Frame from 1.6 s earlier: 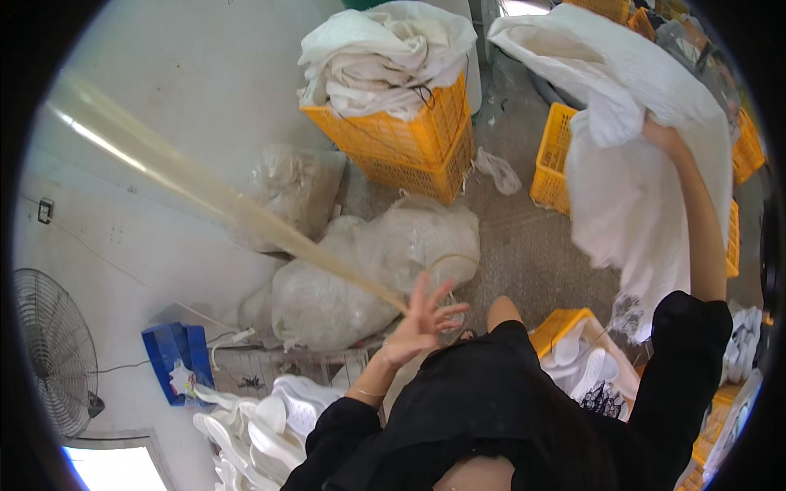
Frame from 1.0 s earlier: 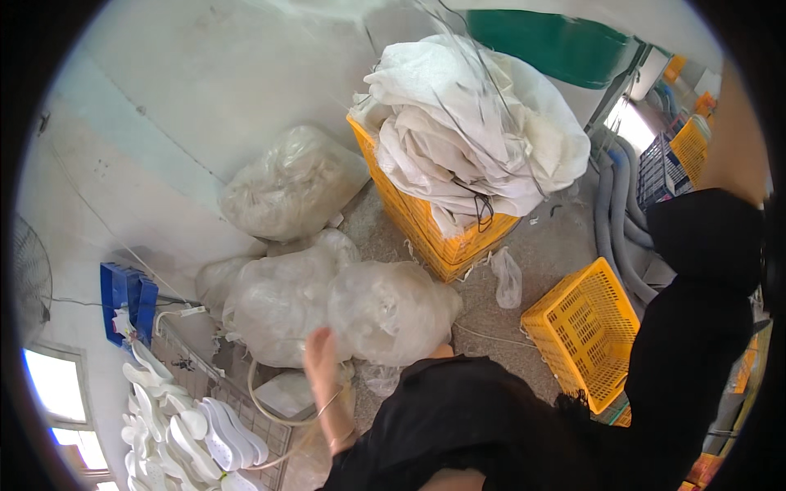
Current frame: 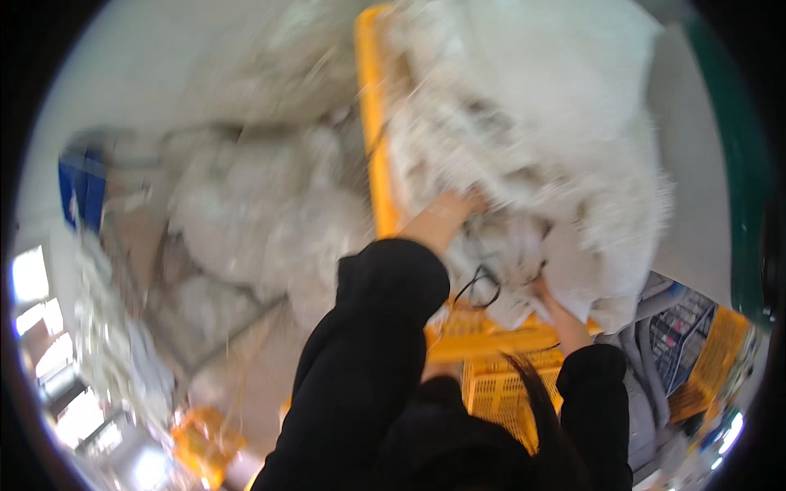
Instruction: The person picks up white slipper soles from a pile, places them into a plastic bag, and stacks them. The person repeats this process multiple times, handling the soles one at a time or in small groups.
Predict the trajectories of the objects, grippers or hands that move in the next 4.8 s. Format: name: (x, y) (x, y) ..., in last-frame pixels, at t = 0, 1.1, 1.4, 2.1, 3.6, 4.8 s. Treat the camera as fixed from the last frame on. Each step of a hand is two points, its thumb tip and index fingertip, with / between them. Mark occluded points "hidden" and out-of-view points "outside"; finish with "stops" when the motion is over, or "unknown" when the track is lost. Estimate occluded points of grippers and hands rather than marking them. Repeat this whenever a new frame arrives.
white woven sack: (534, 141) hidden hidden hidden (494, 292) hidden
clear plastic bag: hidden (353, 309) (362, 301) (362, 303) (323, 376) outside
left hand: (493, 209)/(500, 184) (344, 292)/(344, 283) (348, 316)/(342, 301) (340, 312)/(329, 301) (317, 438)/(324, 425) outside
right hand: (527, 257)/(539, 242) (370, 328)/(373, 325) (393, 259)/(396, 253) (352, 299)/(350, 294) (246, 209)/(243, 216) (144, 450)/(136, 448)

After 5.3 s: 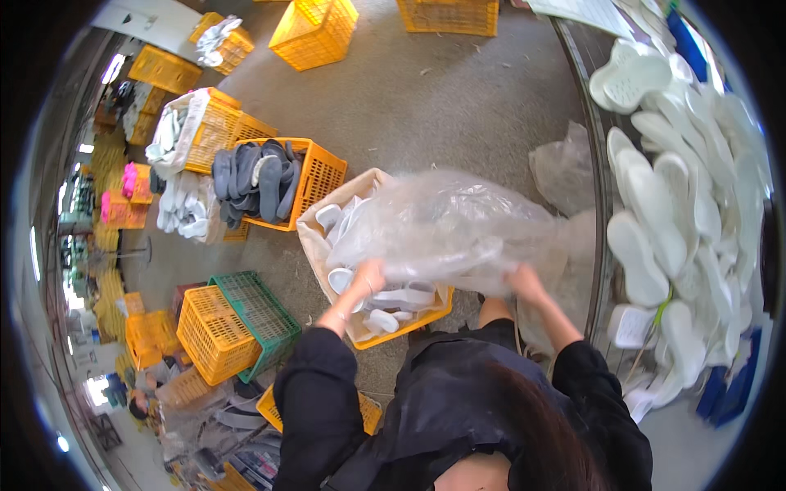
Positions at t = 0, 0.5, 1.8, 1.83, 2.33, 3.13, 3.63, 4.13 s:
clear plastic bag: (448, 233) (413, 137) (411, 83) (410, 93) (413, 36) outside outside (374, 2)
left hand: (376, 272)/(380, 261) (383, 238)/(374, 224) (371, 182)/(367, 172) (368, 187)/(362, 180) (383, 94)/(347, 69) (419, 28)/outside (385, 2)/(391, 10) (312, 101)/(305, 99)
right hand: (509, 271)/(515, 272) (537, 223)/(533, 217) (539, 135)/(542, 137) (543, 141)/(546, 143) (473, 13)/(461, 7) (455, 14)/(439, 0) (486, 4)/outside (521, 25)/(521, 16)

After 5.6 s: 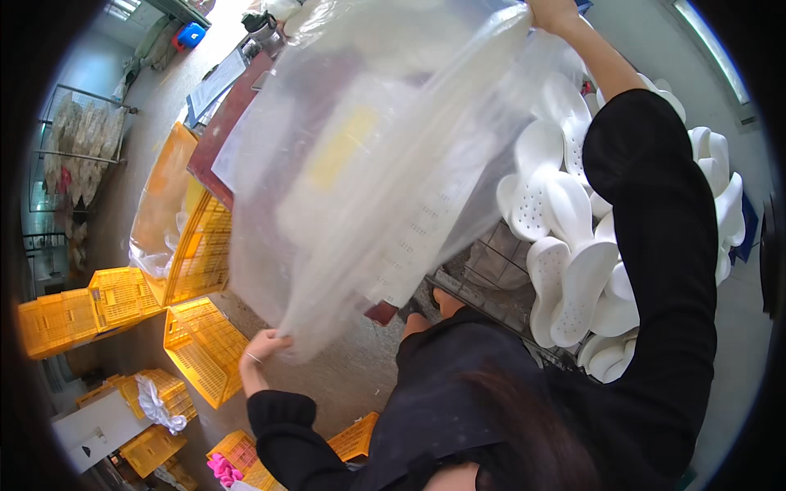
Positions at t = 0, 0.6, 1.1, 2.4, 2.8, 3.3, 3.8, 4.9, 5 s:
clear plastic bag: (381, 160) (440, 139) (418, 158) stops
green air blow gun with hose: hidden hidden (652, 348) (636, 337) (645, 335) (664, 386) (698, 361) (703, 343) (699, 338)
white slipper sole: hidden hidden (684, 302) (672, 312) (685, 331) (678, 343) (595, 298) stops
left hand: (291, 340)/(294, 340) (379, 149)/(372, 130) (504, 174)/(505, 162) (652, 330)/(667, 310) (666, 349)/(682, 314) (661, 405)/(666, 365) (605, 340)/(584, 308) (607, 335)/(599, 307) (609, 342)/(601, 311)
right hand: (540, 16)/(540, 13) (521, 277)/(526, 267) (654, 375)/(657, 373) (645, 352)/(646, 346) (653, 358)/(655, 353) (664, 406)/(663, 395) (694, 374)/(694, 376) (704, 360)/(706, 359) (697, 355)/(702, 349)

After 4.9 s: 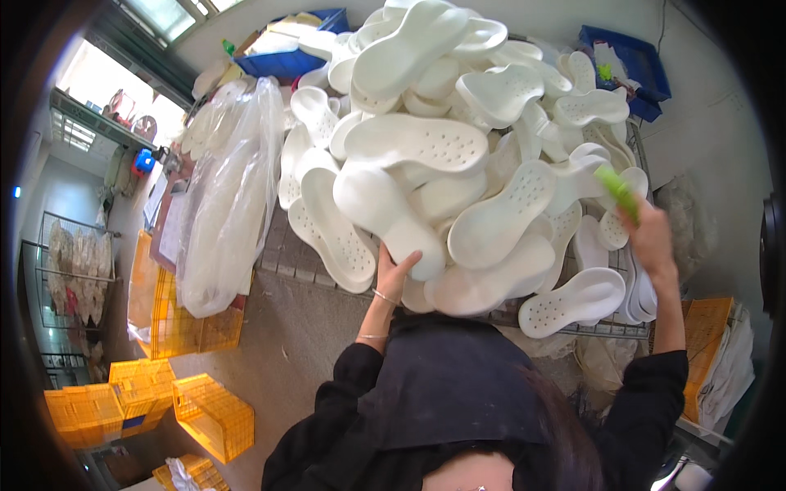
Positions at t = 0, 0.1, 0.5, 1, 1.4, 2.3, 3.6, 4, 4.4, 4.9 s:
green air blow gun with hose: (619, 191) (610, 190) (602, 197) stops
white slipper sole: (387, 221) (386, 219) (355, 231) (271, 237) (250, 240) (268, 244) (238, 219) (249, 204) (264, 228) (228, 209)
white slipper sole: hidden hidden hidden hidden hidden hidden (274, 121) (255, 120) (236, 225) (245, 237)
white slipper sole: hidden hidden hidden hidden hidden (322, 116) (322, 116) (322, 116) (323, 111) (271, 89)
left hand: (418, 252)/(402, 231) (414, 256)/(398, 233) (383, 289)/(351, 251) (269, 288)/(265, 283) (251, 279)/(245, 281) (257, 239)/(277, 237) (225, 210)/(231, 205) (233, 197)/(246, 194) (210, 233)/(240, 227) (238, 244)/(235, 223)
right hand: (625, 205)/(633, 202) (610, 207)/(618, 197) (409, 297)/(418, 249) (286, 297)/(296, 247) (260, 290)/(269, 243) (287, 261)/(292, 223) (280, 120)/(276, 97) (259, 93)/(265, 77) (333, 128)/(346, 116) (278, 83)/(285, 71)

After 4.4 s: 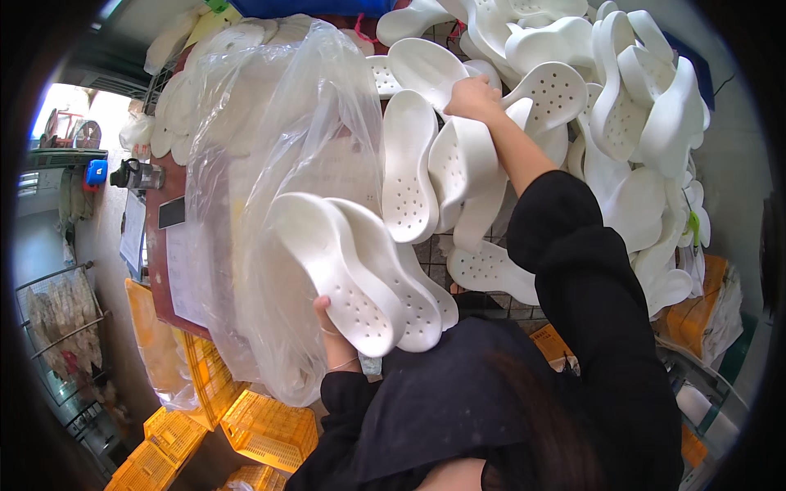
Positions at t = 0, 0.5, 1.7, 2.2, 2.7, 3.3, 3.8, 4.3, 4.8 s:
white slipper sole: (393, 268) (303, 244) (256, 291) (285, 383) (287, 329) (284, 323) (364, 445) outside outside
white slipper sole: (334, 270) (359, 284) (285, 288) (294, 364) (299, 310) (302, 308) hidden hidden hidden
white slipper sole: (436, 76) (451, 47) (309, 286) (308, 342) (304, 291) (305, 291) hidden hidden hidden
white slipper sole: hidden hidden (334, 276) (332, 326) (323, 277) (327, 274) hidden hidden hidden
left hand: (300, 298)/(333, 266) (355, 299)/(323, 263) (288, 290)/(250, 280) (288, 359)/(289, 345) (344, 335)/(295, 324) (358, 325)/(305, 319) (366, 432)/(332, 442) outside outside
right hand: (458, 104)/(468, 87) (474, 42)/(478, 20) (354, 294)/(340, 274) (354, 308)/(325, 304) (368, 315)/(356, 292) (370, 306)/(354, 277) (351, 429)/(333, 442) outside outside

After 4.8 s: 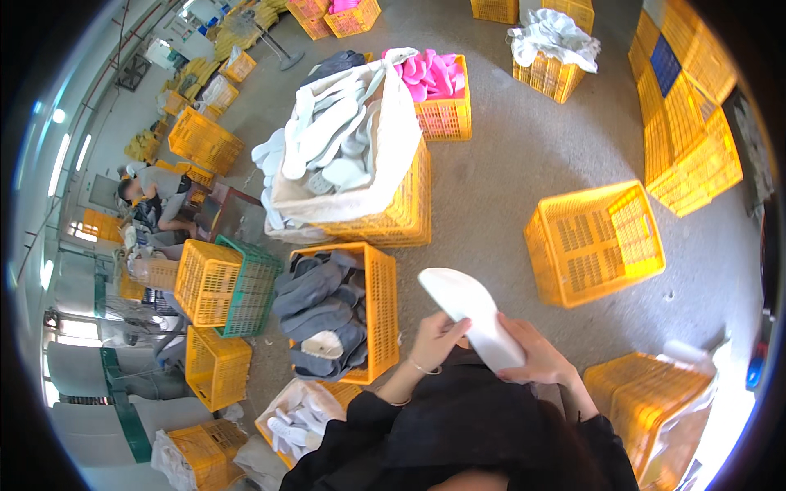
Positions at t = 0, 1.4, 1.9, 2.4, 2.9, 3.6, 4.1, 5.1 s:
white slipper sole: (473, 317) outside outside (329, 4) (269, 41) (187, 151) (167, 239) (167, 243)
left hand: (465, 319)/(469, 317) outside outside (324, 8)/(327, 9) (265, 47)/(267, 47) (222, 123)/(224, 127) (204, 156)/(211, 160) (193, 168)/(197, 172)
right hand: (501, 376)/(502, 317) outside outside outside/(331, 5) (272, 29)/(270, 42) (188, 142)/(191, 152) (164, 237)/(170, 241) (167, 238)/(170, 242)

